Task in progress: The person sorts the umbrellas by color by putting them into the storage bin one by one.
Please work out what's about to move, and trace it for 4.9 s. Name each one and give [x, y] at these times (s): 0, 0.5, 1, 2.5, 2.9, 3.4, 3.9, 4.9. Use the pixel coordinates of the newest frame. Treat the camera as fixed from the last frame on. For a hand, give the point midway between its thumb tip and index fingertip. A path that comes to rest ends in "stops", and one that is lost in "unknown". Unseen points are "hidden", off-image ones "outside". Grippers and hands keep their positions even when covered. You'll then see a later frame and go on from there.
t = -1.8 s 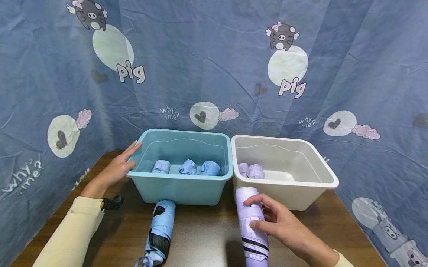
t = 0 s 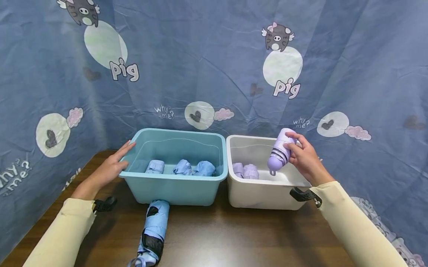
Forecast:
purple folded umbrella: [282, 150] [281, 155] [279, 161] [265, 174] stops
right hand: [278, 139] [275, 145] [272, 151] [275, 151] [278, 148] [270, 150] [253, 158] [206, 186]

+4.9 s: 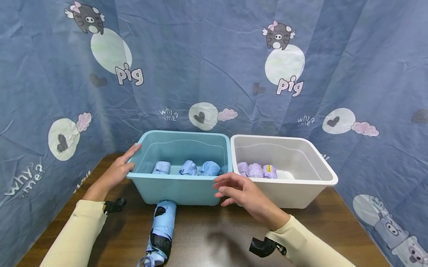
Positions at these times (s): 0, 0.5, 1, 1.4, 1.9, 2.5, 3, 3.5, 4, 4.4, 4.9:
right hand: [210, 185] [187, 198] [178, 202] [170, 205] [166, 206] [153, 211] [146, 216] [148, 218] [150, 217] [151, 217] [148, 214]

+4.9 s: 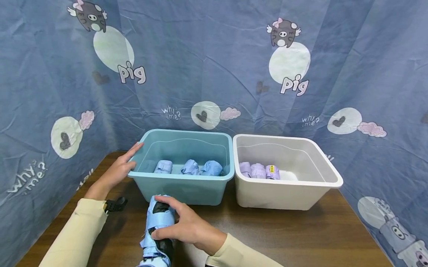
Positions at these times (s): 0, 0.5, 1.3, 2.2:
blue and black folded umbrella: [158, 232] [157, 226] [162, 163] [175, 151]
right hand: [149, 214] [150, 204] [158, 145] [175, 137]

